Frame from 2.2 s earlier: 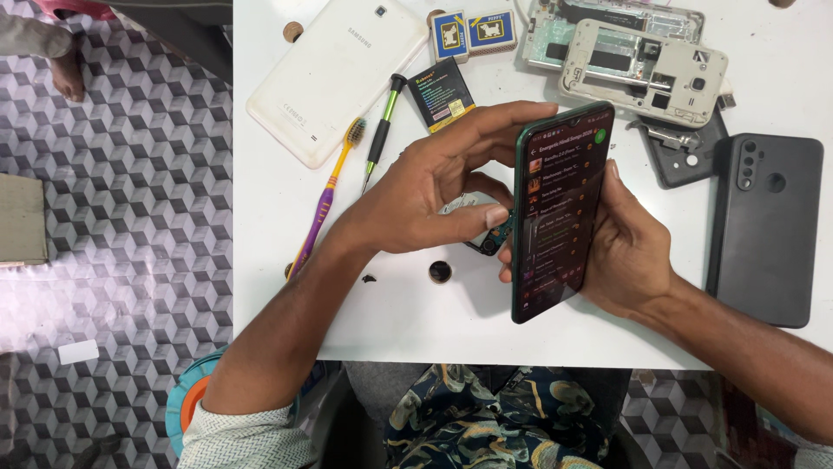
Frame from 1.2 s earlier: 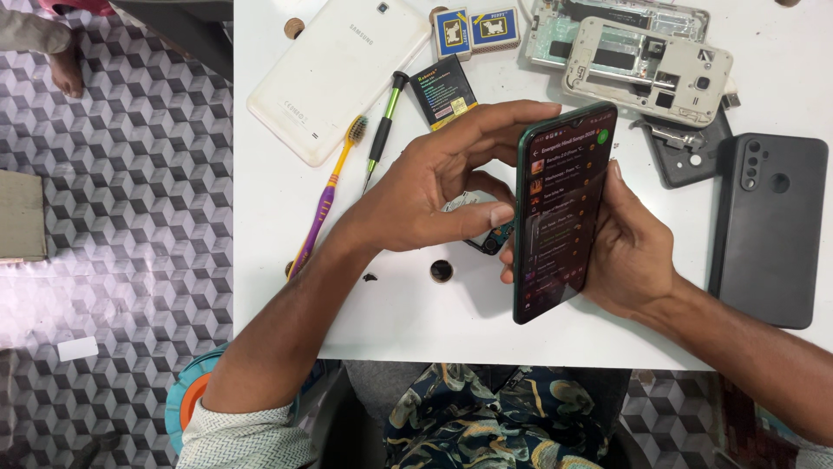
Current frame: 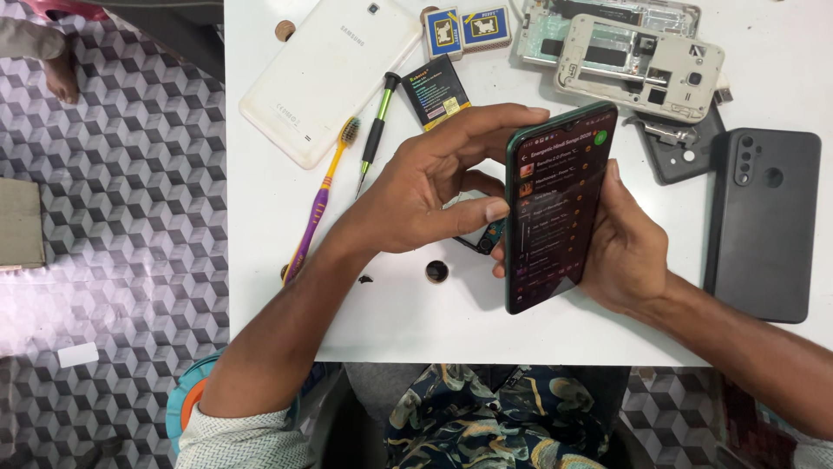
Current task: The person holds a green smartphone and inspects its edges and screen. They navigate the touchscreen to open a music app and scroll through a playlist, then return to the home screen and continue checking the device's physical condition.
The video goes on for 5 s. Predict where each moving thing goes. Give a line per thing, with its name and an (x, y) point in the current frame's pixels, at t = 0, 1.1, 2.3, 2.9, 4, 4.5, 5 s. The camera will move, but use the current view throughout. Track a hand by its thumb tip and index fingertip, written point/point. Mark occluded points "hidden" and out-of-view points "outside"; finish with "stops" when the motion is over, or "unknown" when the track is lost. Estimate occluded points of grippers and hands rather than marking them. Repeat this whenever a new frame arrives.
green smartphone: (557, 207) (566, 191) (579, 192) stops
left hand: (501, 213)/(525, 124) (470, 140)/(515, 77) (476, 145)/(519, 91) (471, 154)/(519, 85) (478, 149)/(520, 84) (468, 151)/(522, 86) (467, 159)/(519, 82)
right hand: (615, 162)/(515, 186) (626, 164)/(525, 157) (640, 177)/(525, 166) (639, 166)/(526, 162) (631, 186)/(521, 177) (633, 184)/(524, 166) (634, 177)/(526, 157)

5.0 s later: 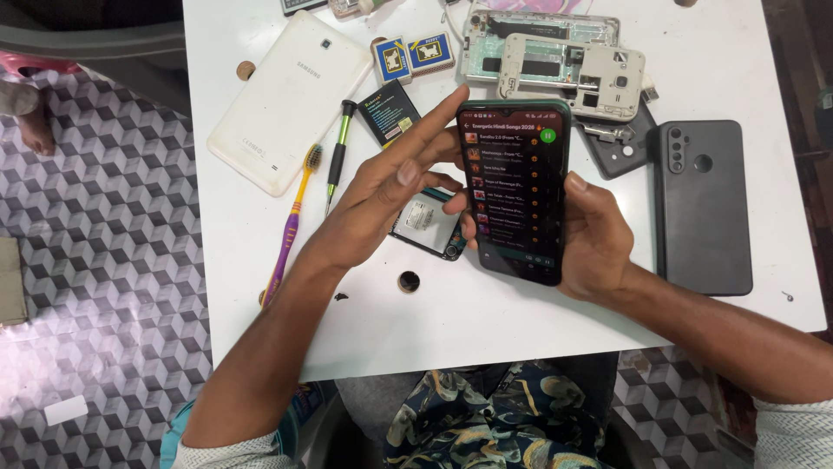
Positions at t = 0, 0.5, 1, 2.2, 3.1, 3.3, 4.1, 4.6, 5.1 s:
green smartphone: (515, 191) (515, 193) (521, 191) (519, 192) (519, 192) (520, 191) (560, 171) (555, 172) (563, 169)
left hand: (407, 171)/(456, 98) (416, 168)/(451, 102) (467, 216)/(455, 105) (478, 223)/(455, 105) (465, 219)/(456, 98) (471, 221)/(454, 100) (496, 240)/(498, 143) (481, 220)/(490, 143) (498, 237)/(494, 139)
right hand: (566, 172)/(475, 165) (569, 165)/(470, 167) (576, 167)/(478, 175) (579, 169)/(502, 185) (577, 175)/(511, 181) (577, 178)/(517, 179) (638, 143)/(524, 142) (629, 143)/(513, 156) (638, 139)/(513, 149)

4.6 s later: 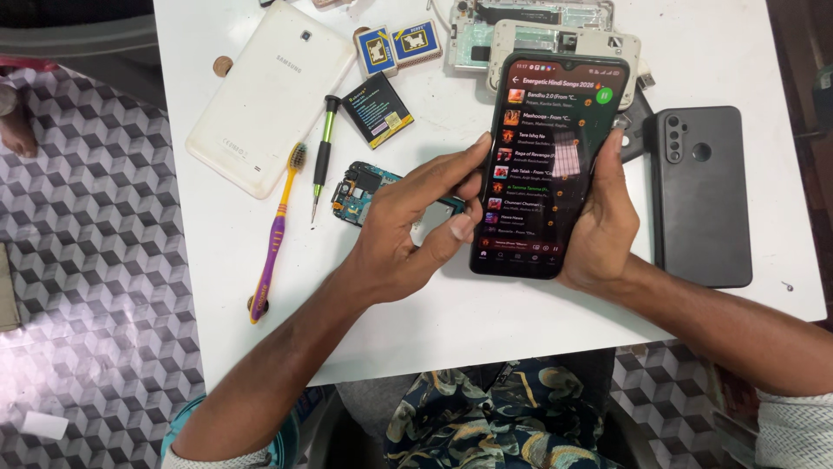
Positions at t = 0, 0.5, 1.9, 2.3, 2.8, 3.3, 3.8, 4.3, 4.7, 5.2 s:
green smartphone: (545, 165) (554, 161) (540, 162) (510, 166) (515, 163) (518, 165) (495, 184) (473, 188) (507, 183) (488, 205)
left hand: (469, 219)/(476, 137) (488, 236)/(480, 133) (491, 240)/(477, 125) (471, 216)/(461, 117) (458, 205)/(457, 119) (451, 207)/(456, 119) (448, 198)/(416, 90) (492, 221)/(434, 87) (516, 172)/(486, 68) (491, 199)/(487, 51)
right hand: (623, 132)/(502, 148) (632, 127)/(501, 142) (601, 160)/(515, 144) (563, 167)/(489, 155) (576, 143)/(478, 143) (587, 138)/(483, 140) (544, 190)/(462, 177) (515, 241)/(473, 160) (541, 222)/(488, 151) (516, 223)/(517, 91)

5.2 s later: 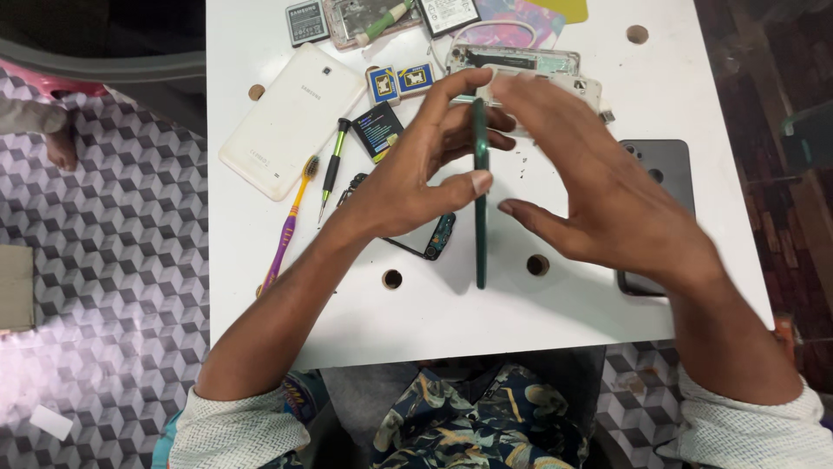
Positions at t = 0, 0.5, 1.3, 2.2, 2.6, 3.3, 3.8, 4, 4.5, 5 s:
green smartphone: (482, 193) (490, 206) (488, 230) (490, 226) (488, 221) (495, 225) stops
left hand: (484, 186)/(485, 74) (495, 203)/(477, 80) (490, 253)/(486, 150) (489, 249)/(496, 161) (494, 243)/(498, 154) (498, 245)/(485, 161) (505, 248)/(488, 172) (505, 251)/(488, 172) (501, 250)/(485, 170) (503, 247)/(488, 179)
right hand: (504, 206)/(501, 95) (505, 198)/(484, 155) (518, 193)/(509, 166) (521, 192)/(511, 165) (516, 190)/(501, 150) (510, 197)/(486, 160) stops

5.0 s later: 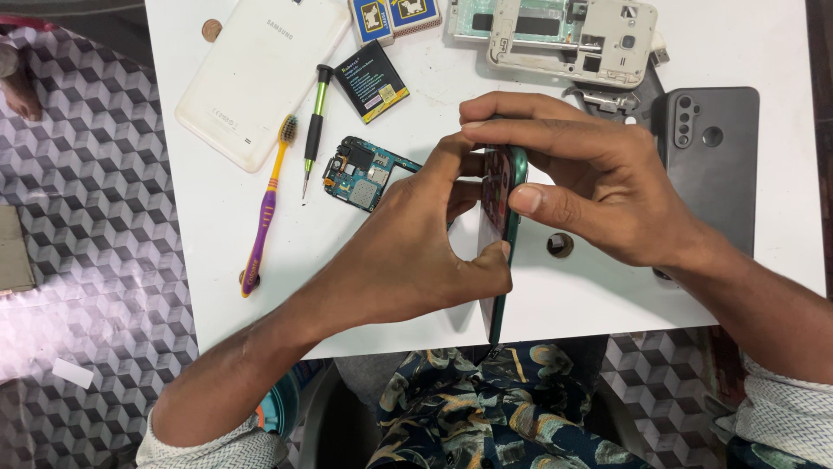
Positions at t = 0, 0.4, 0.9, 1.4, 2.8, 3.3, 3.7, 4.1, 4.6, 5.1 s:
left hand: (506, 261)/(489, 163) (511, 260)/(497, 156) (505, 264)/(488, 162) (504, 261)/(489, 164) (500, 257)/(478, 147) (491, 256)/(484, 142) (509, 275)/(494, 137) (512, 282)/(490, 126) (500, 271)/(500, 131) (492, 270)/(502, 136)
right hand: (517, 205)/(480, 140) (516, 206)/(483, 139) (516, 208)/(481, 138) (514, 201)/(480, 132) (517, 193)/(479, 131) (528, 197)/(493, 146) (535, 192)/(498, 153) (527, 215)/(503, 157) (519, 234)/(504, 163) (516, 231)/(500, 158)

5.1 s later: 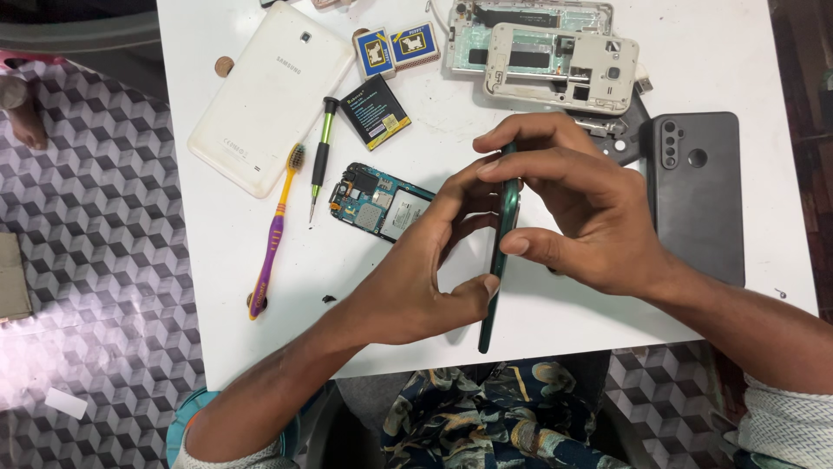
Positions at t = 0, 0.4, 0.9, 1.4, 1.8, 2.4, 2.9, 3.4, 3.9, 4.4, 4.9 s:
green smartphone: (501, 250) (505, 248) (510, 240) (522, 232) (526, 231) (521, 229) (510, 234) (516, 243) (518, 257) (514, 261) (510, 263)
green and black screwdriver: (320, 154) (320, 154) (320, 154) (319, 154) (320, 155) (216, 76) (349, 198) (412, 267) (424, 302) (433, 316) (435, 316)
left hand: (490, 288)/(494, 163) (499, 287)/(494, 167) (506, 267)/(453, 132) (331, 152)/(304, 149) (330, 158)/(308, 152) (236, 88)/(128, 54) (367, 222)/(229, 133) (326, 255)/(463, 230) (330, 334)/(471, 256) (347, 358)/(481, 266) (348, 366)/(483, 262)
right hand: (511, 251)/(494, 184) (506, 258)/(491, 180) (507, 209)/(502, 130) (525, 193)/(530, 127) (535, 196)/(534, 127) (529, 190)/(530, 130) (516, 196)/(504, 139) (526, 207)/(500, 159) (528, 230)/(491, 179) (521, 234)/(484, 182) (515, 237)/(482, 186)

